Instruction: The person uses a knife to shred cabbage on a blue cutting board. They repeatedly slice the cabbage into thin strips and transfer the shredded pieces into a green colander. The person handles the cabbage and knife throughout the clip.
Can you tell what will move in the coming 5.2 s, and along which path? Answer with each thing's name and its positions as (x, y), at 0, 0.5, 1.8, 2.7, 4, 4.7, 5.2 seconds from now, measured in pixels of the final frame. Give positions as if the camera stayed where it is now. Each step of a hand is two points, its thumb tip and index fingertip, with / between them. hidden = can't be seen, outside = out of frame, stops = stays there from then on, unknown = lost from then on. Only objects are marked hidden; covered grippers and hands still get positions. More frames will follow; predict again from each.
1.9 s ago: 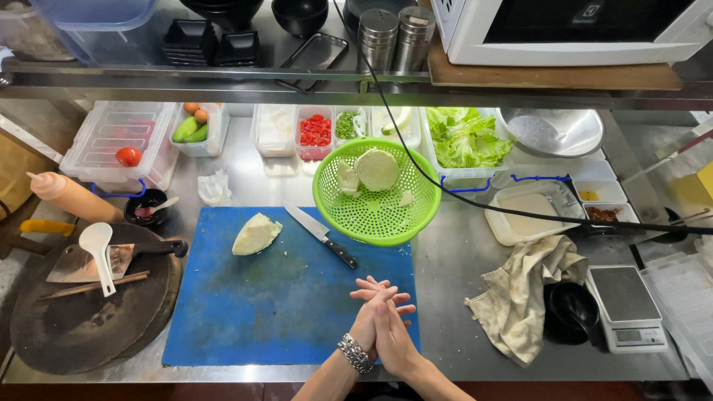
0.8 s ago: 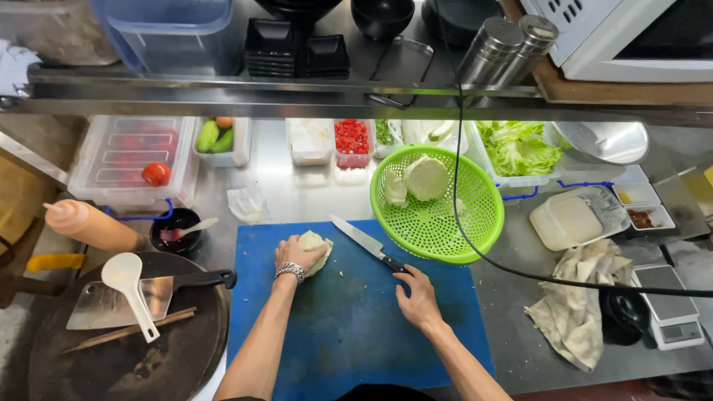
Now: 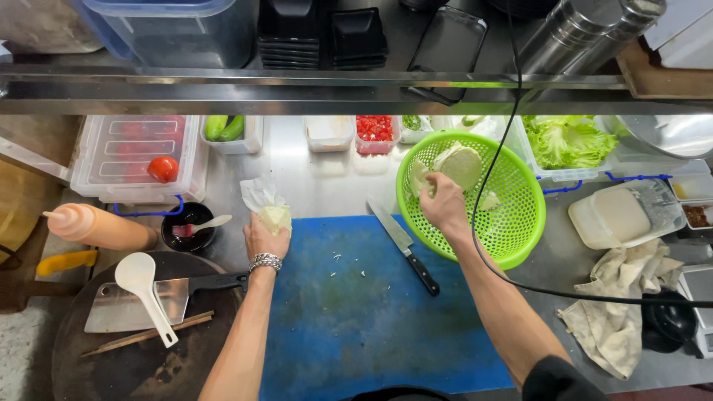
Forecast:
small cabbage wedge: (420, 177) (426, 171) (350, 258) (347, 266) (337, 261) stops
long rectangular-bladed knife: hidden hidden hidden hidden hidden outside (301, 267)
left hand: (285, 229)/(259, 213) (309, 230)/(295, 211) (359, 255)/(355, 242) (333, 277)/(356, 266) (49, 246)/(5, 237) outside (300, 273)/(292, 271)
right hand: (425, 186)/(423, 178) (422, 186)/(429, 191) (359, 273)/(364, 269) (402, 278)/(409, 259) (320, 261)/(317, 256) (323, 237)/(321, 238) (351, 233)/(316, 244)

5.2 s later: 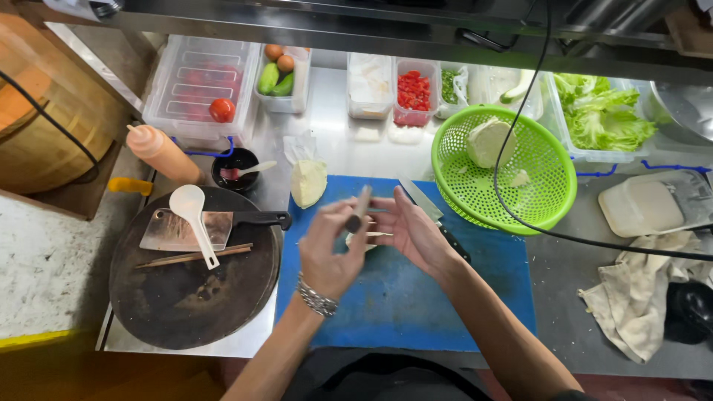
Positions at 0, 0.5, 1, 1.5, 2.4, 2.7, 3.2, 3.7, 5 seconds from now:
small cabbage wedge: (364, 237) (364, 237) (374, 255) (381, 252) stops
long rectangular-bladed knife: (361, 208) (436, 220) (427, 242) (411, 248) (404, 257) (414, 270) (410, 264) (402, 254) (401, 256)
left hand: (359, 214)/(352, 211) (385, 249)/(378, 229) (364, 267)/(377, 247) (373, 264)/(385, 258) (380, 257)/(390, 254) stops
right hand: (400, 190)/(363, 202) (430, 259)/(430, 252) (424, 268)/(430, 271) (422, 274)/(425, 279) (418, 278)/(423, 283) (424, 294)/(431, 299) (418, 280)/(423, 286) (411, 270)/(415, 275) (414, 278)/(416, 283)

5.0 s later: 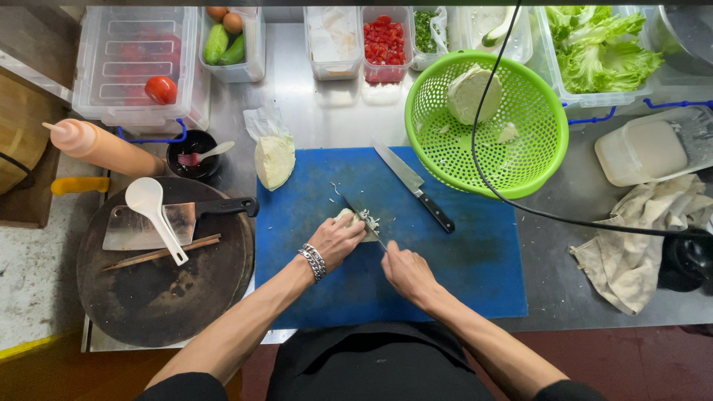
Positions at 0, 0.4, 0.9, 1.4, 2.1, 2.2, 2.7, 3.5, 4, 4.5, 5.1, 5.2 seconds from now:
right hand: (389, 257)/(393, 260) (396, 268)/(402, 273) (395, 266)/(401, 272) (396, 266)/(401, 270) (380, 249)/(386, 250) (379, 248)/(385, 250) (380, 251)/(387, 254) (389, 263)/(395, 267) (391, 266)/(396, 271) (388, 266)/(393, 269) (378, 256)/(384, 260) (375, 251)/(382, 254)

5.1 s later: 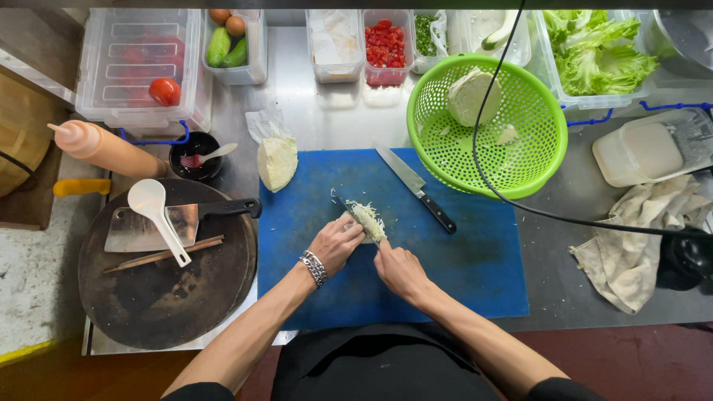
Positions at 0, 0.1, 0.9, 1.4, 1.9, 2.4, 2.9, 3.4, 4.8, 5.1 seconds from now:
long rectangular-bladed knife: (367, 227) (366, 227) (382, 249) (381, 249) (383, 250) (381, 247) (365, 228) (370, 238) (379, 251) (364, 233)
right hand: (380, 256)/(386, 260) (378, 251)/(384, 254) (391, 270)/(399, 275) (393, 269)/(398, 274) (395, 273)/(401, 278) (392, 272)/(399, 276) (376, 254)/(383, 252) (384, 263)/(392, 267) (391, 274)/(398, 280) (381, 258)/(386, 262)

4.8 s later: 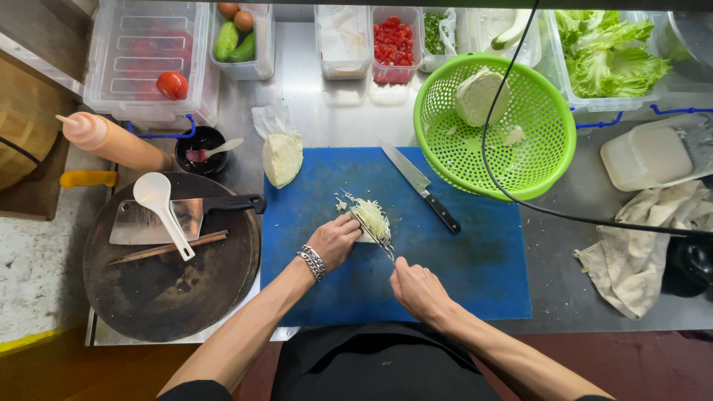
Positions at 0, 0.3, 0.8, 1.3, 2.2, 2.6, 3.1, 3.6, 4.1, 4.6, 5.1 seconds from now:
long rectangular-bladed knife: (383, 247) (369, 229) (384, 250) (374, 236) (369, 232) (383, 250) (382, 249) (380, 249) (378, 248) (362, 231) (368, 231)
right hand: (395, 271)/(401, 277) (384, 254)/(390, 258) (396, 274)/(403, 280) (388, 261)/(393, 263) (383, 258)/(388, 259) (394, 275)/(401, 279) (393, 273)/(399, 278) (390, 272)/(397, 277) (389, 270)/(395, 276) (377, 255)/(383, 258) (380, 250)/(387, 255)

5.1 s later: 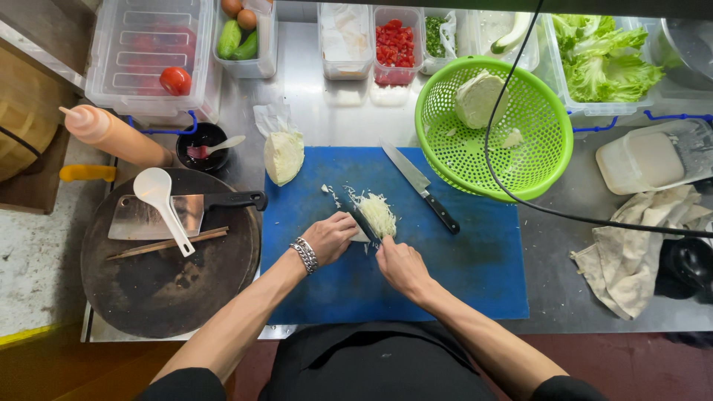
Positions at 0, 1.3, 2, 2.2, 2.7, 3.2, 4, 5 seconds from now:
small cabbage wedge: (358, 234) (357, 232) (357, 233) (357, 233) (356, 233) (355, 232) (355, 233) (344, 228)
long rectangular-bladed knife: (369, 229) (366, 233) (368, 239) (354, 221) (354, 222) (371, 246) (369, 246) (357, 227)
right hand: (380, 248)/(387, 254) (379, 260)/(386, 265) (378, 264)/(384, 270) (369, 249)/(373, 253) (367, 249)/(373, 253) (383, 271)/(391, 280) (380, 268)/(386, 275) (368, 249)/(377, 255)

